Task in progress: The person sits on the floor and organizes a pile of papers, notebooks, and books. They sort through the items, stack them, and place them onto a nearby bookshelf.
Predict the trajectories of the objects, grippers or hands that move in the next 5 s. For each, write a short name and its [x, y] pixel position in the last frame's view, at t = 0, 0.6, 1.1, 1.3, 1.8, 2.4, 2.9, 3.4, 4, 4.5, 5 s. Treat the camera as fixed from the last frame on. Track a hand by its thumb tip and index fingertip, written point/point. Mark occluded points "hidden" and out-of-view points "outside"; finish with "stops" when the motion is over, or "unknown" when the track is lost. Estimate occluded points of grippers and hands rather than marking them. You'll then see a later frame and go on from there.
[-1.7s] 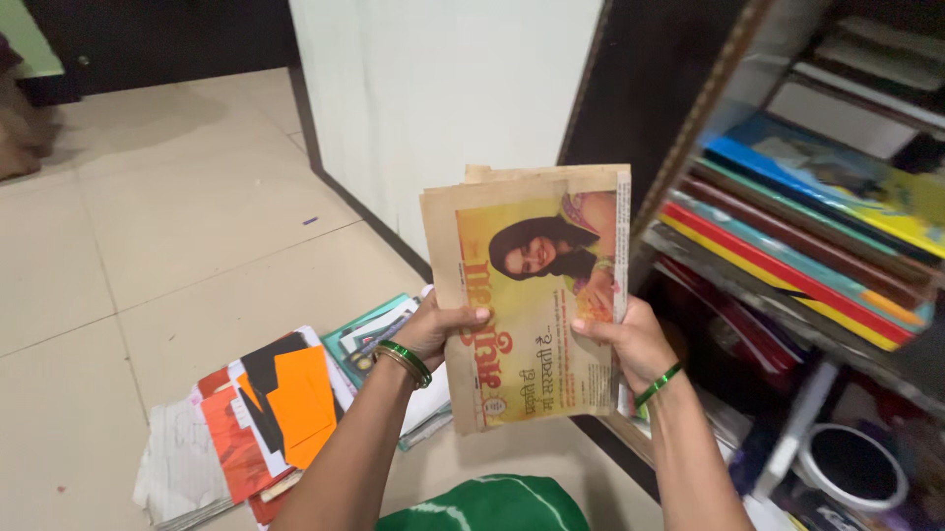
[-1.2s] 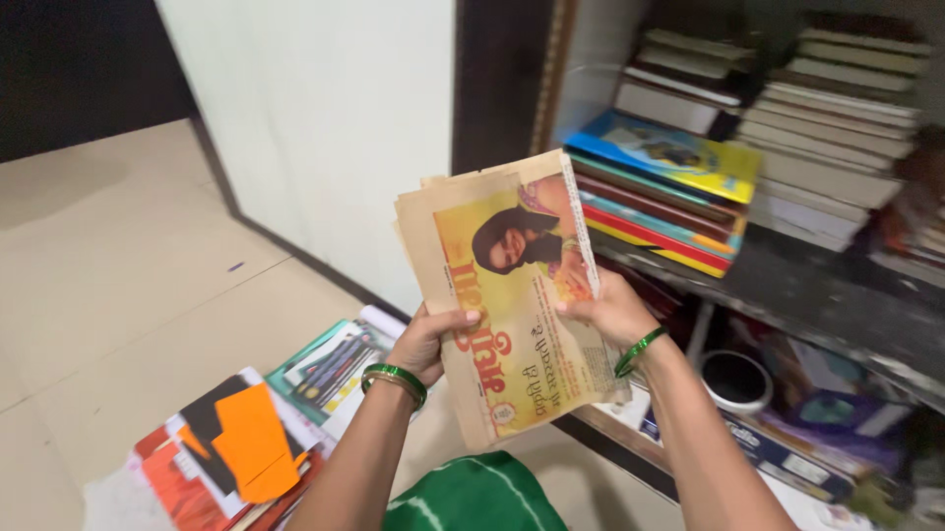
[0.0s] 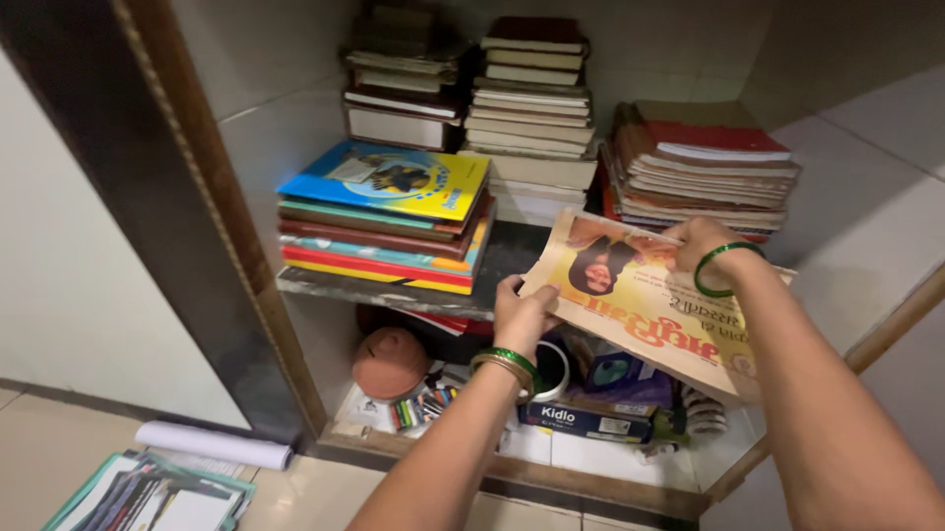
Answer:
yellowed newspaper bundle: [650, 302] [679, 282] [683, 284] [686, 289] [690, 285] [683, 285] [697, 301] [697, 301] hidden hidden hidden
left hand: [556, 286]/[522, 273] [604, 317]/[583, 274] [604, 302]/[598, 280] [606, 307]/[597, 281] [605, 305]/[598, 278] [615, 318]/[595, 277] [600, 333]/[575, 274] [523, 323]/[514, 272] [111, 419]/[96, 384] outside outside
right hand: [668, 269]/[654, 248] [650, 253]/[677, 245] [641, 267]/[660, 245] [646, 265]/[666, 249] [695, 279]/[724, 262] [681, 282]/[710, 258] [645, 280]/[679, 257] [533, 276]/[571, 234] [176, 398]/[222, 319] outside/[100, 478] outside/[151, 505]

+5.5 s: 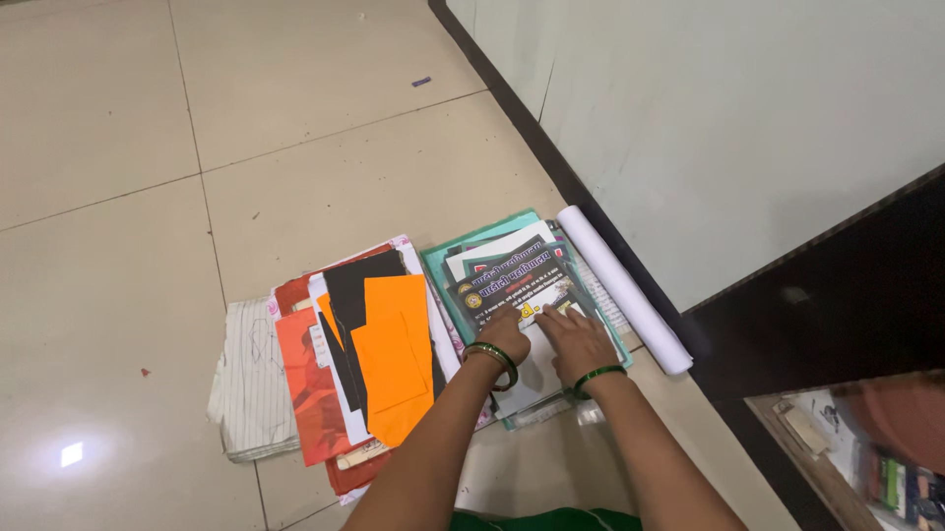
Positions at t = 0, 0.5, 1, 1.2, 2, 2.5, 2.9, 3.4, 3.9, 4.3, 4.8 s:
stack of glossy college flyers: [529, 317] [528, 322] [535, 331] [544, 343] [538, 336] [539, 335] [537, 332] [544, 335] [546, 334] [542, 321] [546, 326]
left hand: [514, 333]/[519, 311] [518, 340]/[522, 322] [556, 355]/[532, 340] [555, 409]/[545, 337] [545, 386]/[536, 325] [540, 357]/[530, 327] [550, 346]/[537, 340] [547, 393]/[547, 346] [548, 393]/[558, 335] [543, 376]/[538, 337] [536, 363]/[503, 310]
right hand: [560, 360]/[539, 312] [562, 353]/[537, 329] [615, 391]/[602, 388] [615, 424]/[604, 403] [586, 372]/[602, 318] [590, 365]/[597, 316] [595, 350]/[599, 336] [617, 346]/[613, 352] [592, 348]/[627, 319] [595, 348]/[608, 338] [602, 345]/[603, 327]

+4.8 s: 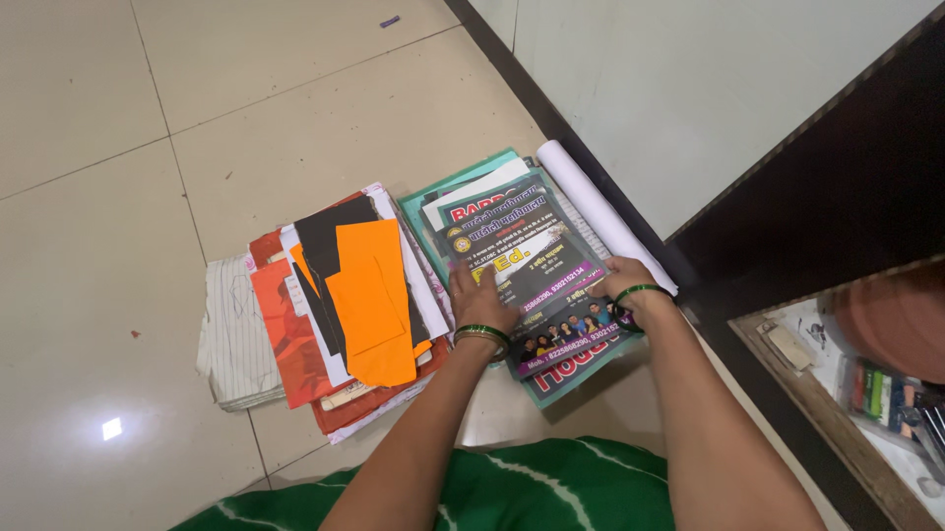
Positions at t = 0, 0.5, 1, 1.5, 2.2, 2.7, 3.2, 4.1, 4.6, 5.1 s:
stack of glossy college flyers: [532, 276] [536, 277] [556, 224] [543, 203] [542, 206] [526, 192] [545, 180] [499, 156] [487, 130] [482, 131]
left hand: [522, 313]/[486, 262] [529, 322]/[494, 268] [528, 262]/[517, 248] [506, 238]/[496, 228] [519, 257]/[505, 230] [483, 241]/[477, 218] [507, 243]/[490, 211] [497, 228]/[460, 203] [486, 209]/[444, 178] [475, 213]/[432, 189]
right hand: [589, 291]/[591, 274] [577, 278]/[588, 259] [608, 247]/[611, 230] [580, 249]/[612, 212] [583, 231]/[609, 202] [549, 253]/[606, 170] [569, 249]/[634, 174] [548, 250]/[557, 226] [542, 247]/[560, 221] [535, 248]/[547, 233]

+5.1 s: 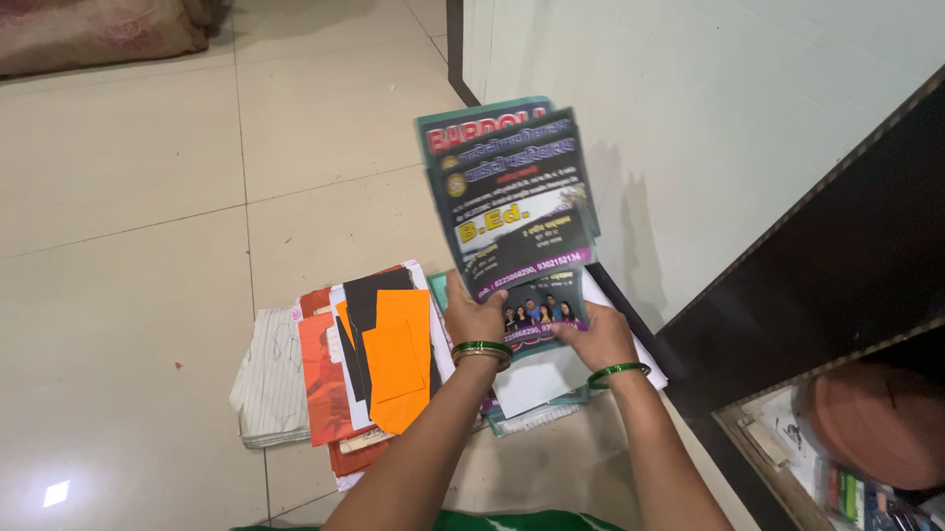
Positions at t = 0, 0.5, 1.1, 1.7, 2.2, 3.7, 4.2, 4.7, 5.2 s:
stack of glossy college flyers: [512, 229] [569, 247] [583, 260] [569, 275] [576, 274] [559, 283] stops
left hand: [503, 294]/[469, 272] [524, 302]/[505, 282] [530, 308]/[519, 288] [528, 308]/[511, 279] [525, 310]/[511, 283] [518, 302]/[492, 273] [519, 305]/[501, 279] [513, 305]/[493, 277] [513, 312]/[496, 285]
right hand: [553, 327]/[564, 315] [608, 301]/[590, 284] [596, 297]/[601, 290] [564, 312]/[578, 295] [567, 311]/[579, 299] [584, 300]/[610, 277] [576, 308]/[592, 291] [576, 309]/[594, 293] [573, 317]/[587, 296]

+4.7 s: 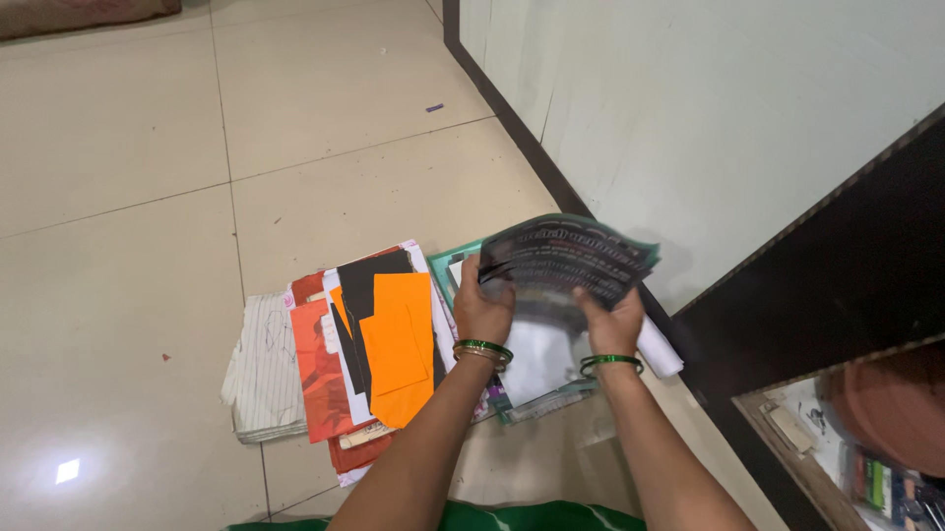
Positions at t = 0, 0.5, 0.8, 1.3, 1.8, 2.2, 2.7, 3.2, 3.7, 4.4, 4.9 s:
stack of glossy college flyers: [558, 268] [554, 266] [550, 273] [590, 318] [553, 293] [533, 263] [499, 247] [486, 238] [533, 247] [552, 297] [508, 277]
left hand: [510, 288]/[489, 259] [510, 295]/[493, 267] [508, 296]/[497, 279] [561, 334]/[544, 316] [529, 317]/[530, 305] [514, 294]/[512, 286] [498, 287]/[491, 276] [494, 280]/[486, 271] [520, 287]/[522, 284] [503, 293]/[500, 284] [477, 274]/[474, 286]
right hand: [575, 292]/[593, 275] [571, 300]/[586, 278] [585, 294]/[595, 278] [626, 325]/[637, 304] [599, 312]/[613, 268] [595, 299]/[641, 265] [568, 302]/[575, 298] [573, 297]/[580, 301] [574, 273]/[615, 260] [595, 296]/[597, 286] [581, 311]/[599, 288]

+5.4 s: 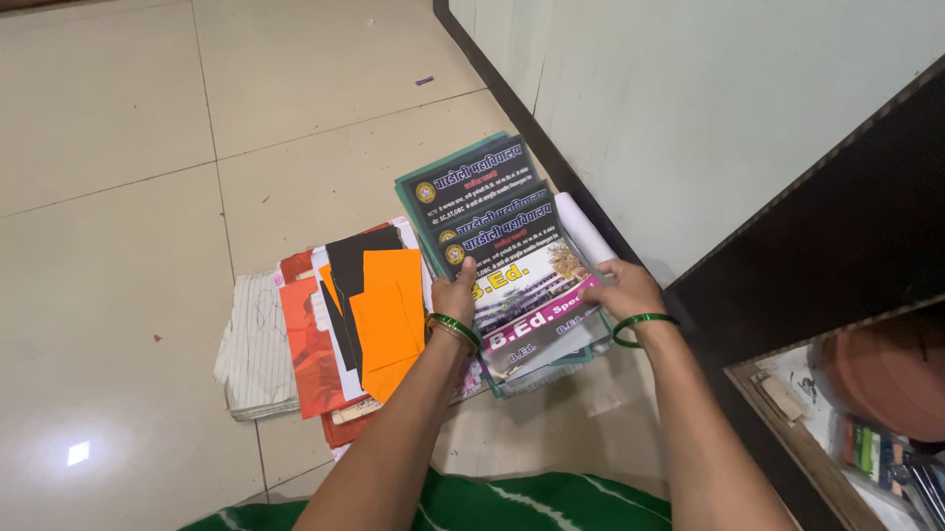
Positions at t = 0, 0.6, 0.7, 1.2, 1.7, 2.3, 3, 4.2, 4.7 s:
stack of glossy college flyers: [503, 255] [508, 253] [513, 256] [538, 260] [546, 271] [534, 252] [539, 266] [543, 327] [547, 268]
left hand: [471, 259]/[472, 268] [476, 260]/[479, 260] [481, 263]/[484, 263] [489, 258]/[499, 264] [515, 287]/[512, 274] [489, 269]/[494, 262] [502, 278]/[511, 266] [504, 319]/[492, 324] [509, 261]/[502, 260]
right hand: [584, 294]/[589, 281] [582, 296]/[593, 260] [582, 294]/[595, 258] [598, 270]/[595, 261] [597, 258]/[601, 253] [584, 281]/[595, 235] [577, 285]/[583, 267] [570, 318]/[577, 302] [581, 300]/[585, 273]

